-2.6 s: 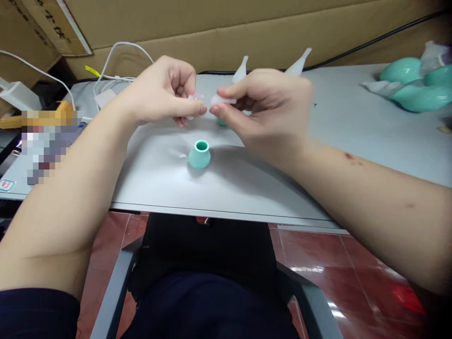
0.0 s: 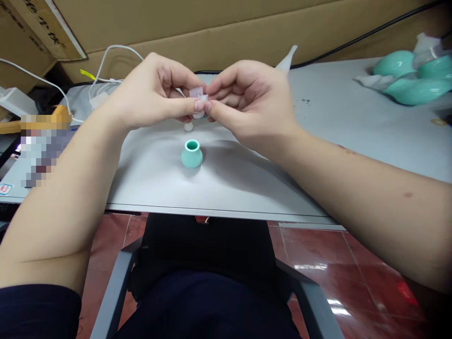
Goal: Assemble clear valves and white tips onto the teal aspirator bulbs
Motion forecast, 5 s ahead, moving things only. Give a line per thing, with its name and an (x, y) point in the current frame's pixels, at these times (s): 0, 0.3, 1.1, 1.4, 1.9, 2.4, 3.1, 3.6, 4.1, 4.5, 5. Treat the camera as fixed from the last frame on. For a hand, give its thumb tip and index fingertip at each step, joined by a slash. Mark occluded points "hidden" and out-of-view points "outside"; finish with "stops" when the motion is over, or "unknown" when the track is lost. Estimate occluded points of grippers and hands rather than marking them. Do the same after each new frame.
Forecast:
teal aspirator bulb: (192, 154) (192, 154) (194, 155) (176, 97) (181, 103) (183, 111) stops
clear plastic connector: (198, 102) (198, 104) (220, 112) (218, 120) (212, 125) (205, 113) (209, 101) (209, 103) stops
left hand: (217, 116)/(214, 104) (213, 112)/(206, 107) (194, 161)/(191, 154) (181, 94)/(174, 94) (188, 99)/(181, 91) (211, 89)/(195, 92) (226, 106)/(216, 108) (228, 107)/(212, 116) (231, 104)/(211, 117) (221, 109)/(211, 119) (217, 108)/(214, 117)
right hand: (192, 104)/(209, 102) (184, 108)/(208, 107) (209, 113)/(225, 99) (204, 117)/(219, 111) (204, 123)/(210, 117) (196, 111)/(213, 108) (197, 96)/(212, 95) (196, 97)/(213, 103) (195, 101)/(212, 101) (191, 102)/(212, 97) (192, 103)/(213, 102)

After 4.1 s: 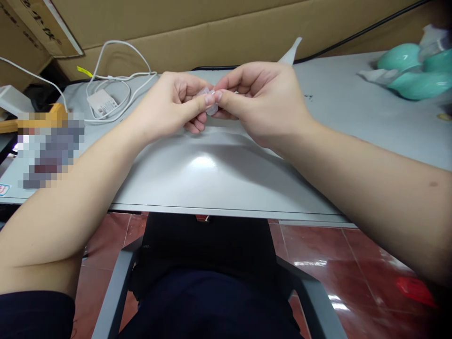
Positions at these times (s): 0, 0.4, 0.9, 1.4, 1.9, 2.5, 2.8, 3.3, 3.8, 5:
clear plastic connector: (210, 101) (209, 101) (209, 102) (206, 107) (206, 112) (206, 109) (203, 110) (198, 108) (174, 111) (178, 131)
white nozzle tip: (189, 123) (189, 123) (189, 123) (189, 123) (189, 123) (189, 123) (189, 123) (189, 123) (189, 123) (201, 99)
small clear valve: hidden hidden hidden (210, 102) (212, 109) (211, 105) (208, 106) (207, 104) (194, 131) (191, 136)
left hand: (233, 100)/(213, 113) (222, 105)/(212, 116) (218, 104)/(215, 114) (214, 115)/(213, 118) (208, 117)/(203, 125) (206, 110)/(209, 121) (204, 108)/(209, 120) (198, 107)/(201, 114) (168, 118)/(174, 120) (209, 115)/(205, 106)
right hand: (195, 97)/(214, 97) (192, 98)/(213, 92) (193, 99)/(215, 97) (200, 102)/(214, 100) (203, 110)/(217, 110) (204, 104)/(218, 103) (195, 105)/(211, 109) (202, 104)/(211, 105) (198, 134)/(198, 137) (198, 101)/(209, 92)

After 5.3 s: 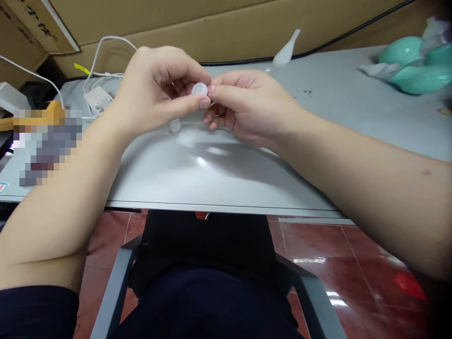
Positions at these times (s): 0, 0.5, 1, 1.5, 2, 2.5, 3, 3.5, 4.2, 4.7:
white nozzle tip: (200, 90) (200, 96) (204, 98) (204, 101) (203, 94) (203, 94) (202, 94) (202, 95) (190, 82) (173, 143)
left hand: (213, 107)/(211, 86) (212, 120)/(214, 96) (216, 112)/(219, 98) (211, 108)/(206, 110) (219, 103)/(209, 97) (213, 114)/(207, 100) (209, 125)/(205, 101) (212, 123)/(197, 101) (225, 104)/(222, 98) (159, 141)/(170, 145)
right hand: (191, 90)/(204, 98) (191, 95)/(202, 103) (197, 100)/(207, 96) (196, 106)/(200, 101) (195, 84)/(195, 91) (192, 88)/(197, 92) (196, 95)/(194, 92) (193, 84)/(195, 93) (193, 104)/(205, 99) (188, 143)/(183, 148)

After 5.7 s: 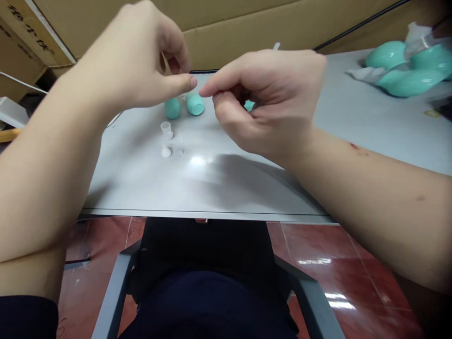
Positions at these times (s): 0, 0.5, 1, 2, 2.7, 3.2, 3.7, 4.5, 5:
teal aspirator bulb: (195, 105) (195, 105) (198, 109) (190, 95) (195, 97) (193, 97) (198, 91) (207, 116) (205, 117)
clear plastic connector: hidden hidden hidden (212, 86) (221, 89) (229, 86) (229, 71) (208, 102) (210, 104)
white nozzle tip: hidden hidden (216, 73) (245, 71) (259, 73) (250, 81) (271, 58) (241, 88) (235, 84)
left hand: (183, 88)/(183, 84) (196, 95)/(178, 92) (211, 100)/(205, 88) (204, 98)/(206, 106) (223, 105)/(210, 115) (221, 103)/(209, 116) (204, 103)/(214, 86) (213, 100)/(208, 109) (210, 114)/(211, 118)
right hand: (209, 97)/(191, 102) (201, 112)/(190, 112) (208, 104)/(193, 112) (188, 64)/(229, 75) (203, 82)/(235, 76) (212, 63)/(243, 66) (226, 36)/(252, 49) (185, 78)/(221, 87) unknown

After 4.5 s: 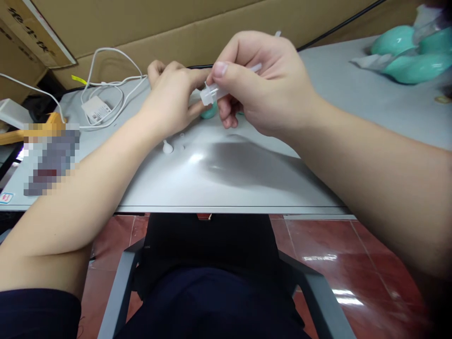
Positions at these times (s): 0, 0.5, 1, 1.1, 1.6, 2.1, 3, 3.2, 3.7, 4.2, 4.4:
clear plastic connector: (210, 94) (211, 98) (210, 84) (209, 85) (204, 91) (201, 81) (204, 87) (205, 90) (203, 89) stops
white nozzle tip: (244, 75) (237, 73) (233, 71) (229, 75) (214, 145) (214, 150) stops
left hand: (214, 94)/(209, 103) (212, 107)/(212, 112) (208, 93)/(199, 110) (208, 94)/(195, 113) (211, 89)/(215, 77) (208, 71)/(211, 67) (217, 82)/(207, 70) (217, 87)/(207, 74) (210, 85)/(208, 74) (210, 86)/(208, 85) (206, 87)/(205, 88)

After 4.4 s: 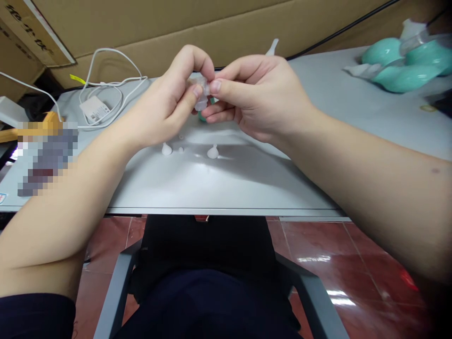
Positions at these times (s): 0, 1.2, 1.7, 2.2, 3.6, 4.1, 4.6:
clear plastic connector: (201, 92) (203, 96) (205, 96) (206, 101) (209, 99) (208, 101) (208, 103)
left hand: (205, 91)/(204, 92) (208, 93)/(209, 91) (203, 97)/(215, 90) (205, 100)/(214, 96) (204, 101)/(211, 92) unknown
right hand: (191, 90)/(209, 86) (194, 90)/(216, 90) (192, 79)/(214, 88) (196, 84)/(219, 93) (201, 93)/(222, 99) (201, 99)/(219, 100) (200, 99)/(224, 104)

